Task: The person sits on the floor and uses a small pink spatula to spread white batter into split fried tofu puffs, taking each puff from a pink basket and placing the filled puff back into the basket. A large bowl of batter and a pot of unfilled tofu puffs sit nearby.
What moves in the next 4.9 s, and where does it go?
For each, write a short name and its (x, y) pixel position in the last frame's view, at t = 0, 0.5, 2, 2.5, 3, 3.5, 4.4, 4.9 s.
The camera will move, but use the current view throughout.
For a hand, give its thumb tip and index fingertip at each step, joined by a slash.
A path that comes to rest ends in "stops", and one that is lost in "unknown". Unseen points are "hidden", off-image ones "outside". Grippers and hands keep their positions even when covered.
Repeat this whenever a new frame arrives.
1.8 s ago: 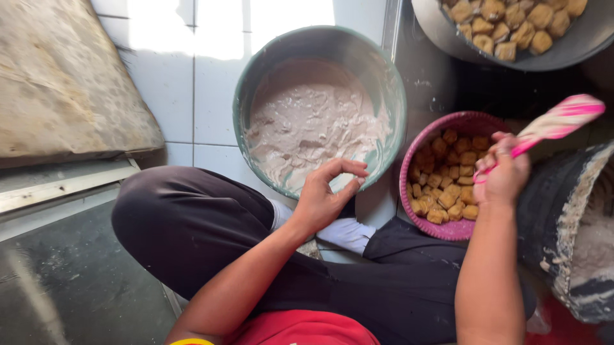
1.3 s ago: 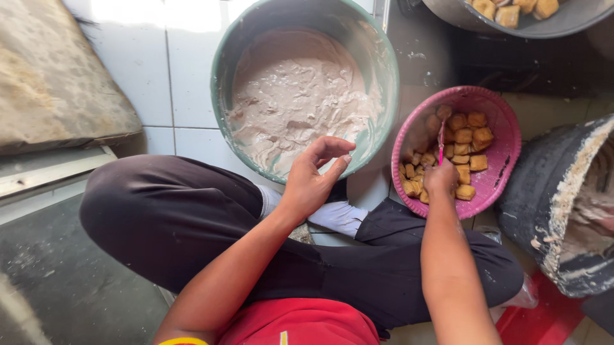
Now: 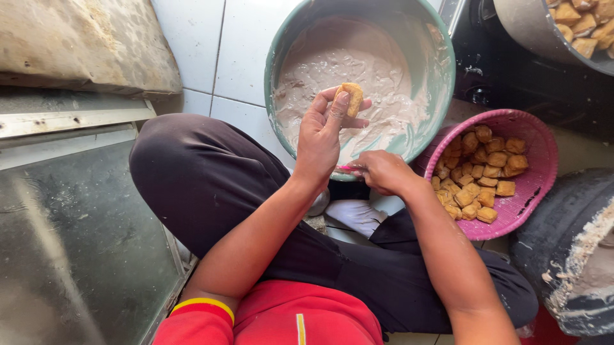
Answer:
pink spatula: (347, 170) (433, 130) (418, 148) (416, 149) (421, 164) (416, 170) outside (513, 170)
fried tofu puff: (350, 99) (390, 153) (383, 137) (397, 133) (383, 141) (379, 136) outside hidden
left hand: (342, 94)/(354, 90) (385, 143)/(398, 140) (380, 138)/(377, 134) (386, 156)/(395, 102) (394, 153)/(396, 131) (385, 150)/(390, 130) (399, 164)/(405, 146) (381, 139)/(391, 137)
right hand: (367, 175)/(354, 169) (404, 165)/(405, 151) (424, 162)/(393, 171) (418, 163)/(411, 162) (419, 176)/(431, 173) (425, 190)/(434, 188) outside (481, 163)/(482, 160)

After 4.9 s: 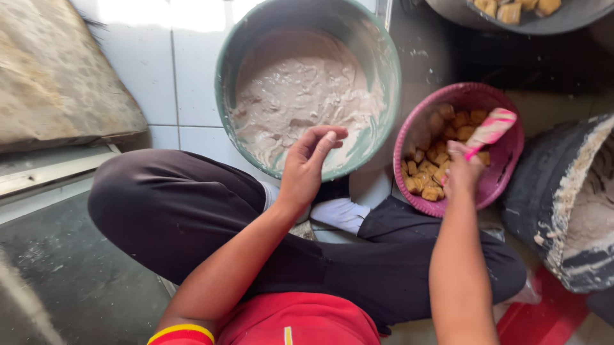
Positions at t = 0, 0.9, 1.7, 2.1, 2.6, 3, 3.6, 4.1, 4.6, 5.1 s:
pink spatula: (481, 141) (411, 133) (362, 137) (341, 139) (387, 127) (390, 126) (352, 133) (373, 139) (372, 146) (343, 161)
fried tofu puff: hidden (357, 147) (310, 127) (301, 124) (348, 149) (347, 156) (330, 132) (339, 132) (312, 127) (331, 152)
left hand: (332, 138)/(343, 134) (361, 160)/(358, 138) (314, 127)/(315, 121) (307, 128)/(292, 108) (340, 150)/(337, 138) (343, 157)/(347, 144) (334, 145)/(315, 107) (344, 150)/(318, 93) (315, 133)/(308, 91) (335, 164)/(296, 90)
right hand: (450, 141)/(450, 137) (375, 149)/(376, 146) (322, 163)/(327, 165) (342, 156)/(339, 159) (359, 152)/(363, 146) (359, 154)/(363, 149) (364, 153)/(348, 156) (375, 153)/(379, 146) (381, 163)/(386, 155) (350, 170)/(342, 176)

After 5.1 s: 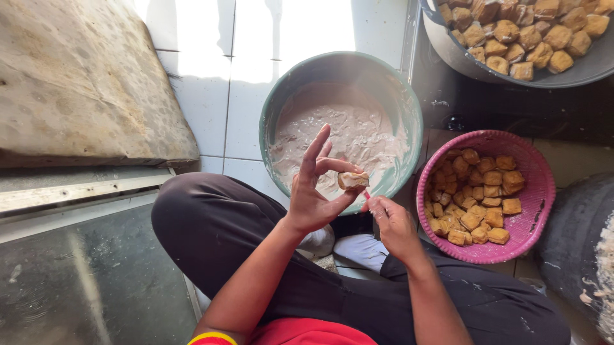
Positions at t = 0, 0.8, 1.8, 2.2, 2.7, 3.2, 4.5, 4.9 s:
pink spatula: (366, 195) (401, 153) (492, 185) (447, 188) (491, 167) (424, 169) (346, 196) (396, 164)
fried tofu puff: (353, 180) (379, 173) hidden hidden hidden hidden hidden hidden
fried tofu puff: hidden hidden hidden hidden (436, 186) (369, 176) (324, 153) (366, 185)
left hand: (357, 191)/(326, 127) (362, 186)/(353, 143) (356, 175)/(355, 155) (359, 174)/(357, 154) (381, 194)/(385, 174) (368, 179)/(374, 177) (320, 152)/(321, 149) (366, 184)/(363, 176)
right hand: (372, 203)/(365, 209) (381, 177)/(379, 174) (454, 189)/(461, 186) (422, 197)/(423, 187) (444, 183)/(453, 176) (375, 194)/(386, 181) (355, 200)/(351, 202) (369, 196)/(380, 186)

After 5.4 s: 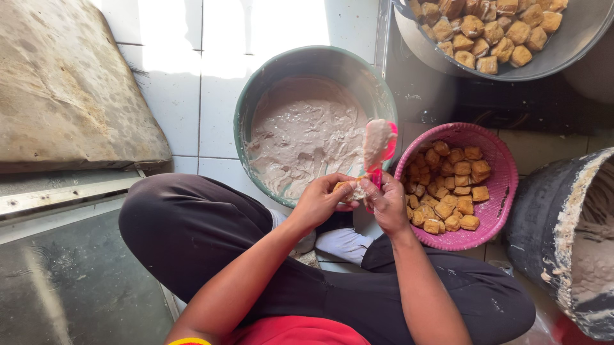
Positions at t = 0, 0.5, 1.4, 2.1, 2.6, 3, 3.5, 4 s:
pink spatula: (377, 160) (352, 165) (373, 167) (450, 162) (536, 179) (457, 180) (474, 170) (398, 176)
fried tofu puff: (351, 189) (331, 152) (318, 154) (405, 118) hidden hidden hidden hidden
fried tofu puff: hidden hidden hidden hidden hidden hidden (419, 182) (355, 186)
left hand: (350, 182)/(356, 184) (331, 163)/(326, 147) (325, 162)/(322, 147) (395, 117)/(403, 117) (342, 146)/(344, 119) (334, 172)/(341, 155) (361, 195)/(366, 177) (357, 192)/(351, 184)
right hand: (364, 181)/(363, 184) (367, 179)/(357, 183) (381, 177)/(381, 175) (447, 181)/(424, 173) (499, 162)/(508, 174) (436, 203)/(445, 191) (430, 183)/(434, 176) (365, 189)/(367, 185)

